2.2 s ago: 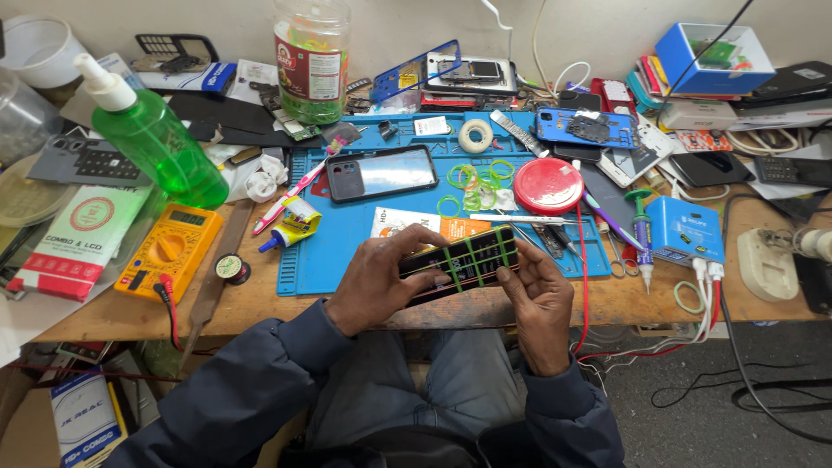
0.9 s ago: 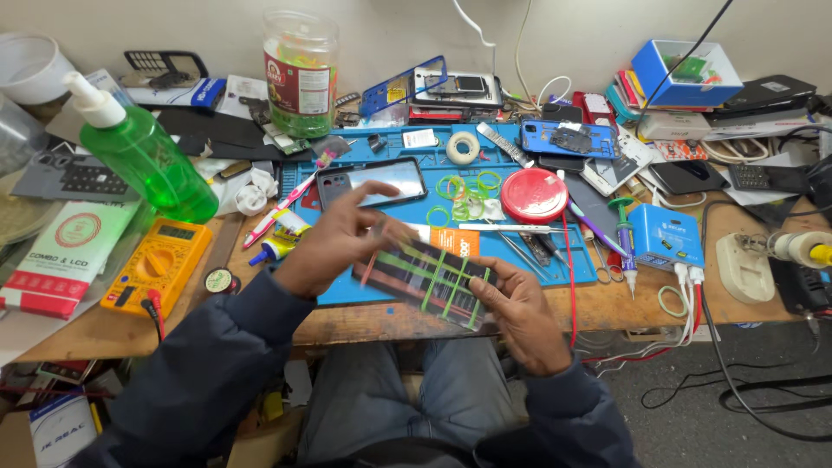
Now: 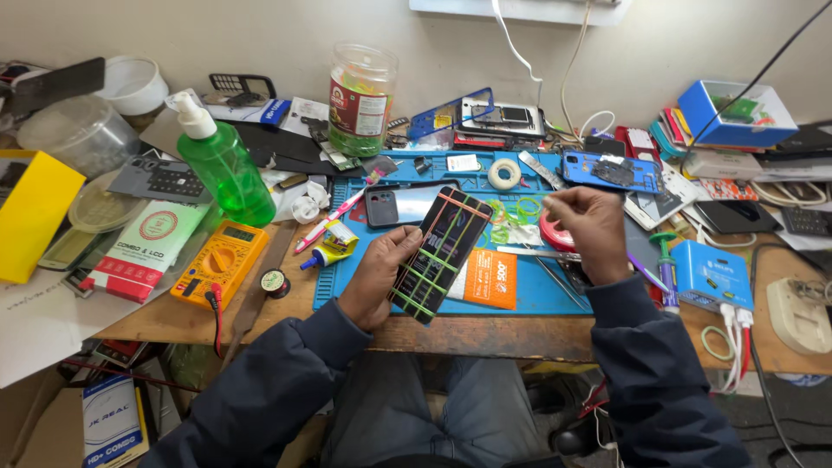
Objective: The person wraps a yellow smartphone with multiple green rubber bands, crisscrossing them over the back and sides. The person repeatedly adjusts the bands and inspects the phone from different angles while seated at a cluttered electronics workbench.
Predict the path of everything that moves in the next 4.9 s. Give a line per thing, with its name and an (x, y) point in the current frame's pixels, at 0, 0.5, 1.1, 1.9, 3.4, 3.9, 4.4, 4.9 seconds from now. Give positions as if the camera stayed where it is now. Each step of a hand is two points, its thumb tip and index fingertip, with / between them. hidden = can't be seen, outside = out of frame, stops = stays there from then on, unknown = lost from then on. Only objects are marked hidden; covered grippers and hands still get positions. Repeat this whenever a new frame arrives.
yellow smartphone with black screen: (439, 255) (464, 261) (472, 265) (453, 265) (394, 230) (407, 241) (474, 310) (410, 237)
green rubber band: (545, 211) (585, 193) (493, 252) (470, 259) (549, 357) (521, 335) (436, 329) (485, 345)
left hand: (417, 232)/(434, 239) (453, 248)/(457, 237) (467, 271)/(490, 239) (436, 240)/(447, 230) (403, 225)/(409, 218) (420, 253)/(421, 227) (464, 325)/(457, 298) (418, 244)/(425, 226)
right hand: (547, 205)/(547, 200) (585, 205)/(588, 198) (502, 269)/(497, 254) (489, 292)/(491, 279) (601, 379)/(601, 384) (681, 397)/(599, 340) (442, 433)/(440, 361) (513, 439)/(520, 400)

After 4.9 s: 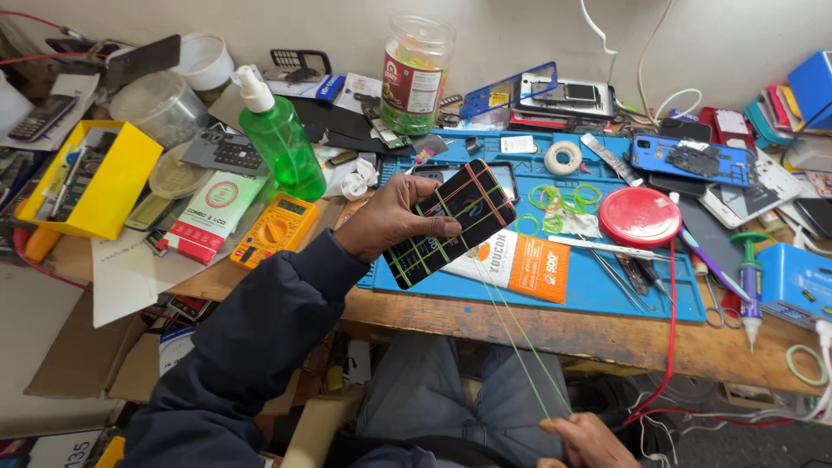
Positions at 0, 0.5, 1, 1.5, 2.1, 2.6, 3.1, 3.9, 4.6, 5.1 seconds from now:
yellow smartphone with black screen: (449, 225) (472, 256) (497, 252) (482, 179) (528, 272) (515, 223) (517, 226) (499, 215) (471, 198) (485, 217)
green rubber band: (520, 341) (539, 336) (520, 296) (528, 248) (529, 229) (530, 213) (532, 210) hidden hidden hidden
green rubber band: hidden hidden hidden hidden hidden hidden hidden hidden (557, 206) (561, 179)
left hand: (455, 232)/(464, 215) (479, 281)/(473, 253) (512, 274)/(518, 246) (490, 173)/(499, 160) (523, 265)/(518, 247) (527, 216)/(535, 206) (530, 211)/(538, 203) (481, 174)/(496, 193) (458, 158)/(489, 174) (481, 174)/(515, 202)
right hand: (543, 440)/(555, 401) (687, 407)/(617, 371) (515, 357)/(515, 316) (606, 289)/(583, 300) (607, 272)/(554, 262) (555, 233)/(564, 225) (552, 230)/(566, 212) (598, 207)/(601, 194) (564, 209)/(561, 214) (574, 183)/(565, 187)

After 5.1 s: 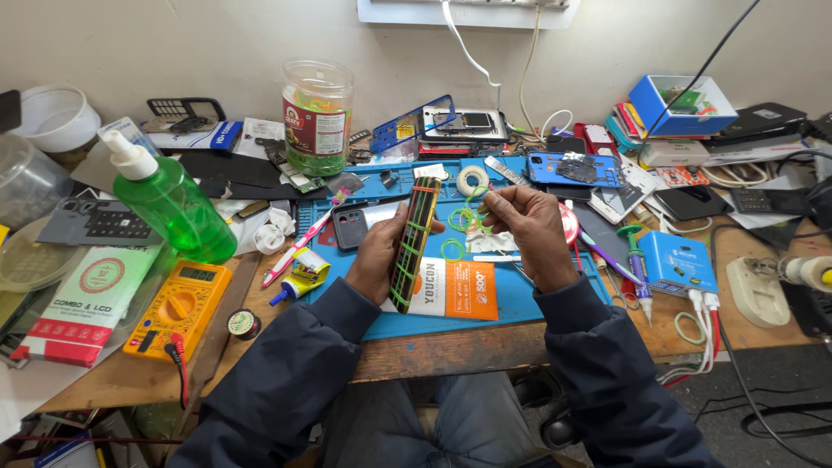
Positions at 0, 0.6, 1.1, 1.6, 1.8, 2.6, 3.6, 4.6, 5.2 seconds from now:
yellow smartphone with black screen: (412, 243) (440, 256) (430, 252) (428, 256) (427, 255) (429, 262) (398, 244) (420, 297) (396, 255)
green rubber band: (476, 198) (466, 194) (451, 214) (452, 231) (452, 230) (457, 242) (526, 317) (472, 308) (505, 359)
left hand: (401, 202)/(438, 224) (446, 238)/(449, 225) (443, 237)/(437, 211) (427, 220)/(432, 212) (427, 222)/(433, 210) (443, 228)/(454, 230) (399, 236)/(397, 216) (457, 296)/(454, 274) (410, 236)/(416, 222)
right hand: (488, 200)/(481, 204) (480, 197)/(475, 185) (495, 225)/(490, 217) (480, 253)/(477, 241) (475, 247)/(473, 234) (474, 261)/(471, 252) (700, 372)/(584, 299) (492, 388)/(478, 339) (593, 412)/(554, 407)

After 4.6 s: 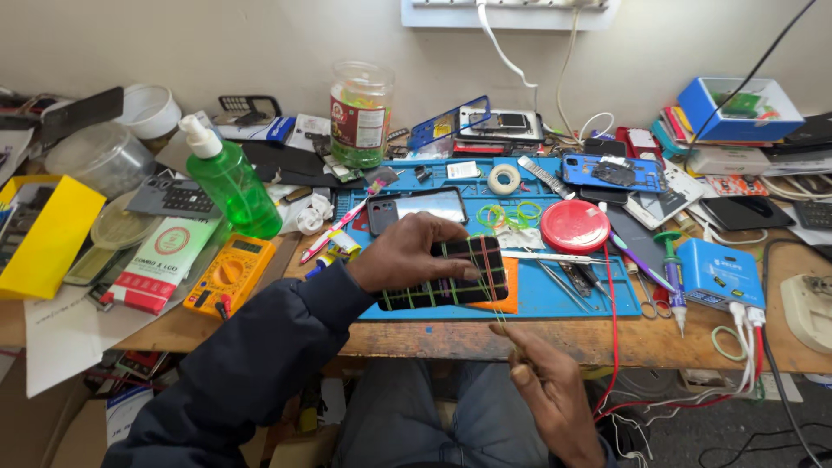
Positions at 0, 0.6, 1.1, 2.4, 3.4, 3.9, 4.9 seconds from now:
yellow smartphone with black screen: (442, 274) (420, 232) (470, 299) (436, 250) (450, 278) (459, 301) (457, 303)
green rubber band: (491, 289) (521, 342) (516, 310) (505, 318) (480, 258) (473, 260) hidden
left hand: (476, 275)/(476, 256) (435, 214)/(442, 202) (474, 307)/(470, 290) (448, 234)/(454, 220) (469, 257)/(479, 244) (466, 274)/(468, 252) (468, 275)/(466, 252)
right hand: (505, 365)/(497, 321) (612, 406)/(572, 399) (596, 324)/(512, 297) (540, 366)/(531, 358) (495, 304)/(502, 295) (504, 283)/(513, 265) (494, 279)/(493, 252)

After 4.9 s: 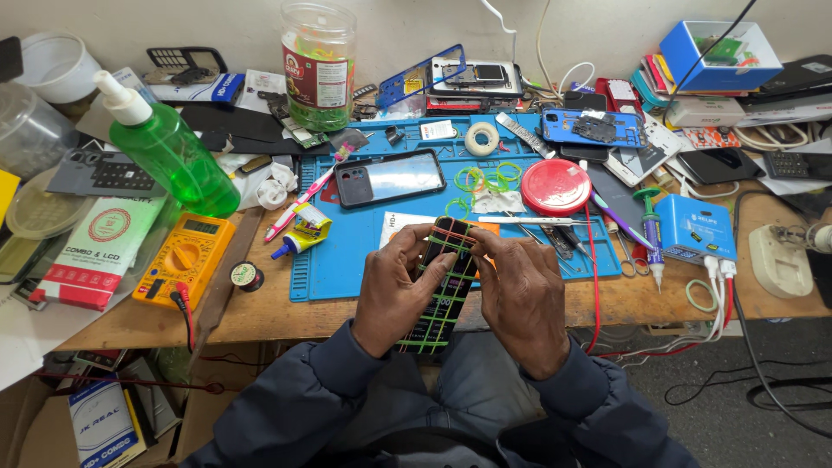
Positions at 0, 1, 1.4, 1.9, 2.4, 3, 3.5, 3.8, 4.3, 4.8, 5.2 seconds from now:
yellow smartphone with black screen: (438, 286) (444, 290) (445, 294) (449, 294) (445, 290) (470, 264) (472, 271) (472, 274) (473, 282) (471, 283) (468, 288)
left hand: (449, 256)/(445, 231) (454, 262)/(450, 238) (457, 264)/(453, 240) (457, 265)/(454, 240) (444, 250)/(449, 227) (439, 237)/(432, 208) (441, 228)/(438, 200) (445, 231)/(444, 200) (446, 235)/(438, 212) (443, 238)/(433, 218) (440, 242)/(427, 223)
right hand: (476, 259)/(475, 231) (477, 250)/(475, 228) (485, 253)/(477, 230) (489, 259)/(480, 233) (487, 257)/(492, 234) (485, 274)/(474, 247) (489, 275)/(482, 245) (486, 280)/(480, 250) stops

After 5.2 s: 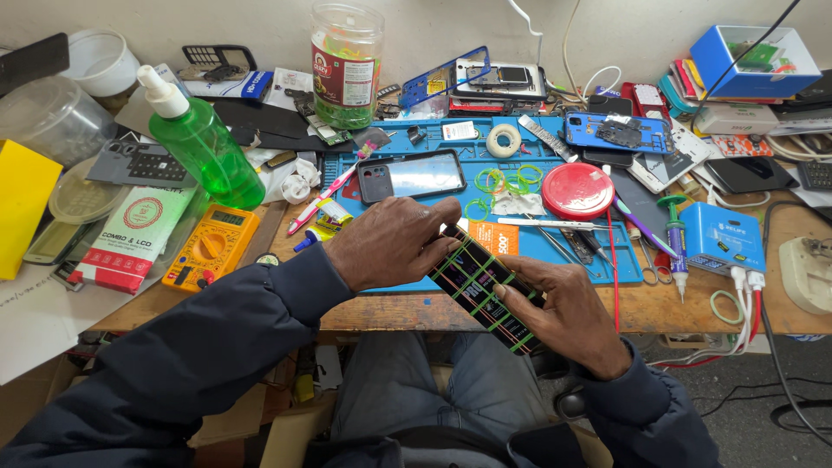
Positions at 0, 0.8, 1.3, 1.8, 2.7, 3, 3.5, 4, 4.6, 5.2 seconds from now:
yellow smartphone with black screen: (482, 289) (476, 288) (468, 255) (448, 236) (438, 234) (436, 233) (439, 232) (448, 229) (482, 228) (424, 244)
left hand: (456, 242)/(443, 223) (448, 245)/(456, 232) (442, 256)/(441, 240) (440, 244)/(440, 228) (440, 239)/(438, 224) (438, 235)/(433, 227) (436, 230)/(436, 221) (435, 228)/(432, 216) (444, 222)/(444, 208) (392, 225)/(434, 192)
right hand: (500, 288)/(496, 258) (496, 292)/(494, 261) (503, 273)/(496, 251) (450, 242)/(447, 223) (451, 235)/(447, 219) (449, 237)/(445, 221) (448, 231)/(444, 215) (458, 231)/(446, 205) (497, 232)/(489, 217) (431, 313)/(444, 259)

